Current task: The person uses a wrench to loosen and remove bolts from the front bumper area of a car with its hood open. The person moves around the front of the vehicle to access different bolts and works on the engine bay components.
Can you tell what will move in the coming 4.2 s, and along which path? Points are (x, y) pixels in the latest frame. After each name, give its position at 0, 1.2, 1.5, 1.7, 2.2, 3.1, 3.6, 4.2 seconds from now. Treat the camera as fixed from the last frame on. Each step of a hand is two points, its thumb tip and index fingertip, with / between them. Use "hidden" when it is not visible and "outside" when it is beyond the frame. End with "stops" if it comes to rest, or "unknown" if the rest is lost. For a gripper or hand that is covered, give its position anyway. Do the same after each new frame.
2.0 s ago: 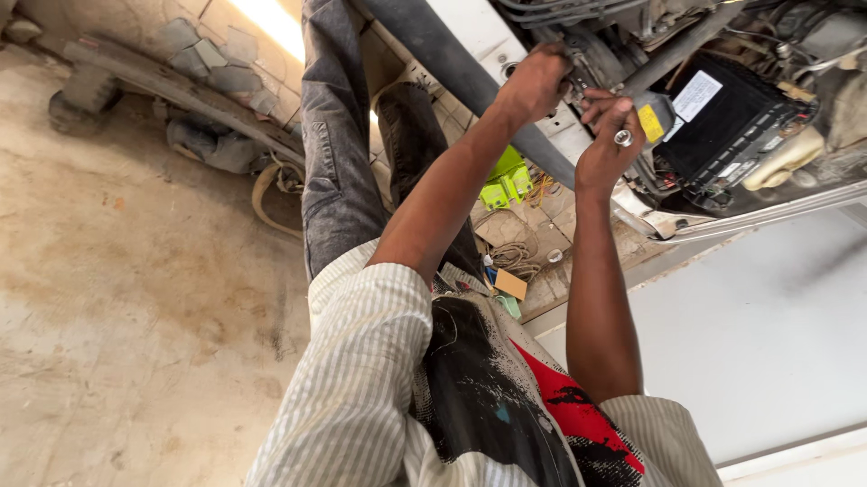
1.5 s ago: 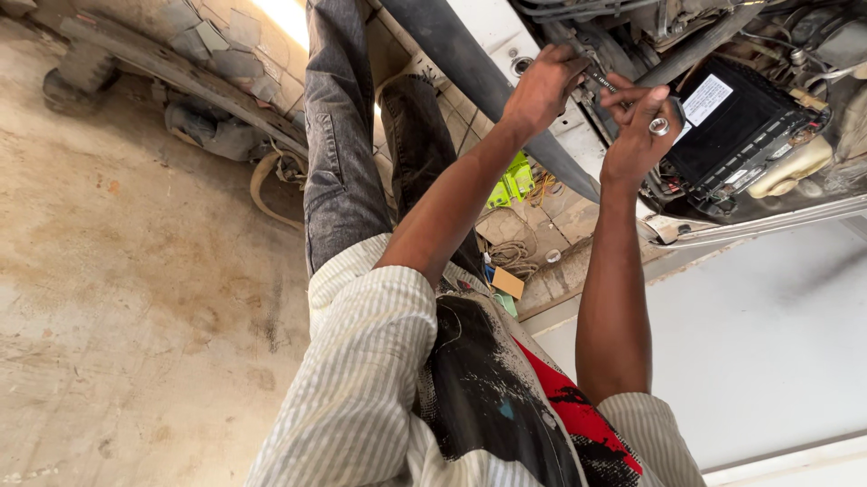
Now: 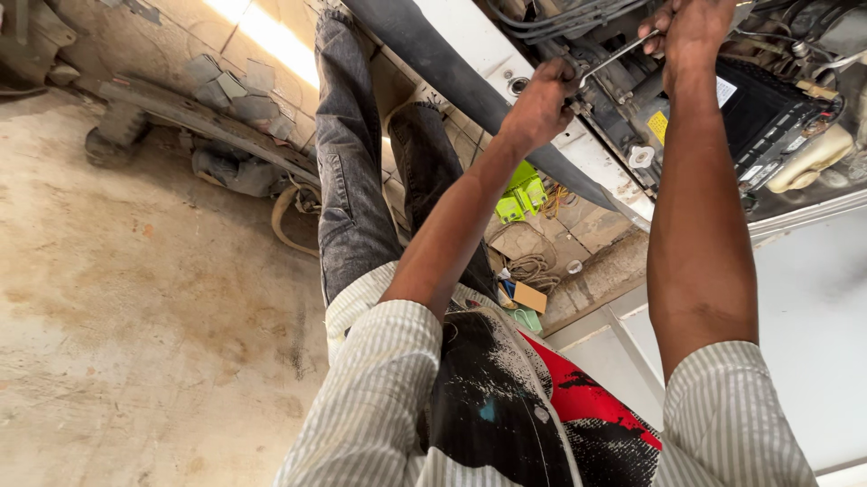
silver double-ended ring wrench: (653, 35) (629, 83) (630, 74) (693, 29) (515, 219) (547, 243) (612, 223) (605, 213)
left hand: (563, 108)/(578, 81) (549, 107)/(581, 53) (472, 153)/(493, 120) (383, 163)/(387, 136) (335, 167)/(338, 147) (335, 177)/(339, 164) (403, 170)/(409, 148) (353, 180)/(353, 159)
right hand: outside (692, 59)/(649, 94) (695, 39)/(648, 75) (783, 4)/(727, 6) (515, 203)/(507, 213) (547, 256)/(528, 257) (623, 221)/(612, 234) (612, 208)/(600, 220)

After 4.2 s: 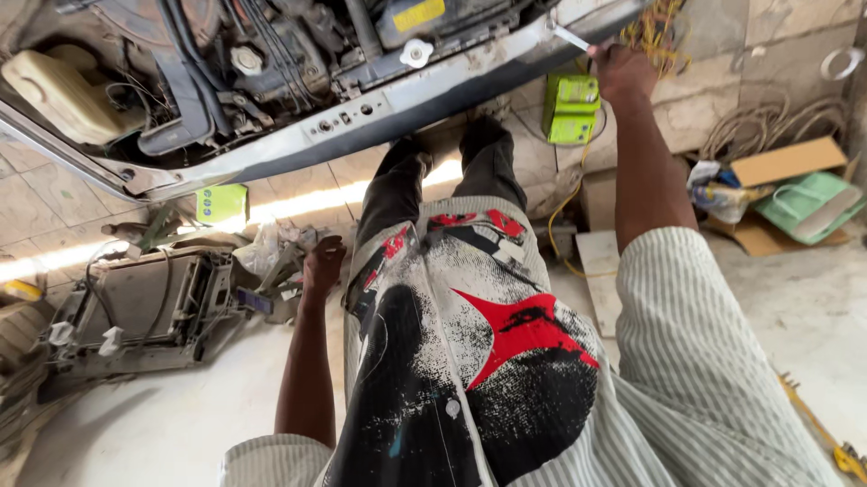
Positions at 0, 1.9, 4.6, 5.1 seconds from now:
left hand: (344, 241)/(341, 230) (354, 252)/(352, 238) (370, 277)/(366, 266) (370, 272)/(368, 262)
right hand: (584, 42)/(604, 56) (580, 34)/(614, 34) unknown

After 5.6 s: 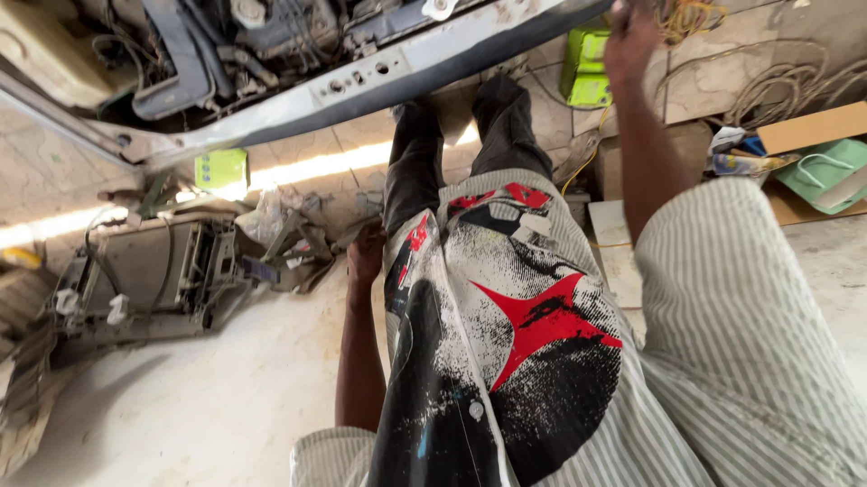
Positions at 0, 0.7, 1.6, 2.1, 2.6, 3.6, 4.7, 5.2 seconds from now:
silver double-ended ring wrench: (622, 18) (539, 75) (516, 68) (506, 60) (506, 61) (506, 62) (510, 55) (531, 70)
left hand: (385, 228)/(381, 218) (383, 227)/(379, 215) (371, 233)/(369, 223) (356, 260)/(353, 247) (305, 246)/(306, 234) (329, 214)/(325, 201) (349, 210)/(345, 199) (359, 209)/(354, 199)
right hand: outside (536, 60)/(533, 55) (508, 56)/(526, 43) (505, 24)/(526, 27) unknown

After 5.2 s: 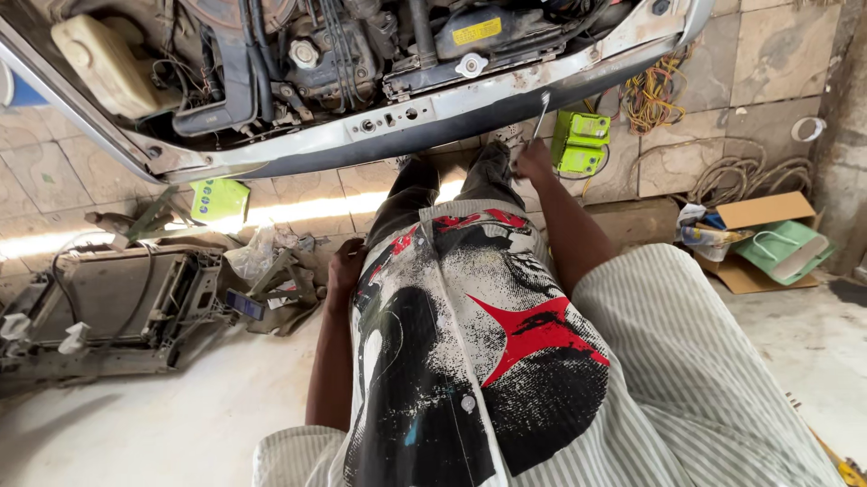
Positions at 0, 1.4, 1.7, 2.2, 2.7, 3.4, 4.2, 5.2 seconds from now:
silver double-ended ring wrench: (535, 133) outside outside (541, 17) (510, 116) (558, 118) hidden (235, 107)
left hand: (369, 239)/(364, 230) (420, 269)/(416, 264) (423, 267)/(422, 262) (420, 264)/(420, 258) (405, 259)/(402, 253) (410, 275)/(409, 270) (366, 305)/(365, 301) (258, 290)/(264, 285)
right hand: (519, 138)/(518, 144) outside outside outside (508, 121)/(509, 116) (549, 125)/(560, 123) (456, 184)/(484, 187) (235, 116)/(253, 110)

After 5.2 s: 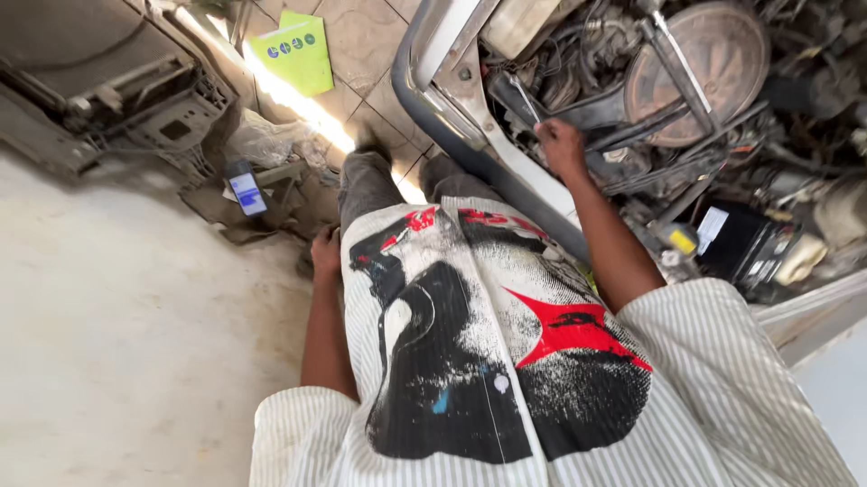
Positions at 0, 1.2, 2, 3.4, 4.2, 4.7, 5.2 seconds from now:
silver double-ended ring wrench: (532, 111) (594, 6) outside outside (485, 27) (495, 3) (398, 25)
left hand: (338, 218)/(337, 213) (270, 54)/(267, 49) outside outside outside outside outside
right hand: (530, 119)/(535, 125) outside outside outside (495, 16)/(471, 41) outside/(475, 13) (404, 16)/(381, 33)

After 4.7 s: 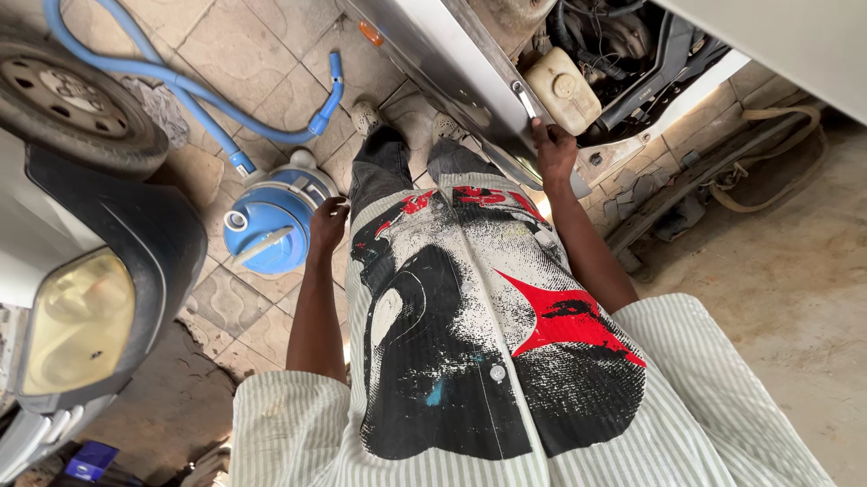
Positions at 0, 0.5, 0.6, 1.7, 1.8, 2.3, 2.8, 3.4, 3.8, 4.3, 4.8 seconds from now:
silver double-ended ring wrench: (532, 115) (523, 196) (527, 211) hidden hidden hidden (542, 185) (427, 201) (347, 212) (269, 255) (202, 303)
left hand: (350, 195)/(348, 187) (354, 228)/(352, 219) (356, 229)/(352, 219) (412, 219)/(408, 209) (425, 224)/(423, 213) (420, 278)/(410, 269) (411, 329)/(404, 326) (344, 335)/(341, 329) (382, 366)/(388, 360) (361, 355)/(365, 351) (210, 432)/(211, 423)
right hand: (534, 111)/(533, 132) (521, 192)/(523, 209) (518, 208)/(521, 223) (545, 285)/(545, 281) (553, 284)/(553, 281) (580, 243)/(581, 244) (538, 196)/(540, 202) (426, 230)/(439, 224) (346, 226)/(358, 212) (274, 269)/(282, 254) (200, 315)/(209, 301)

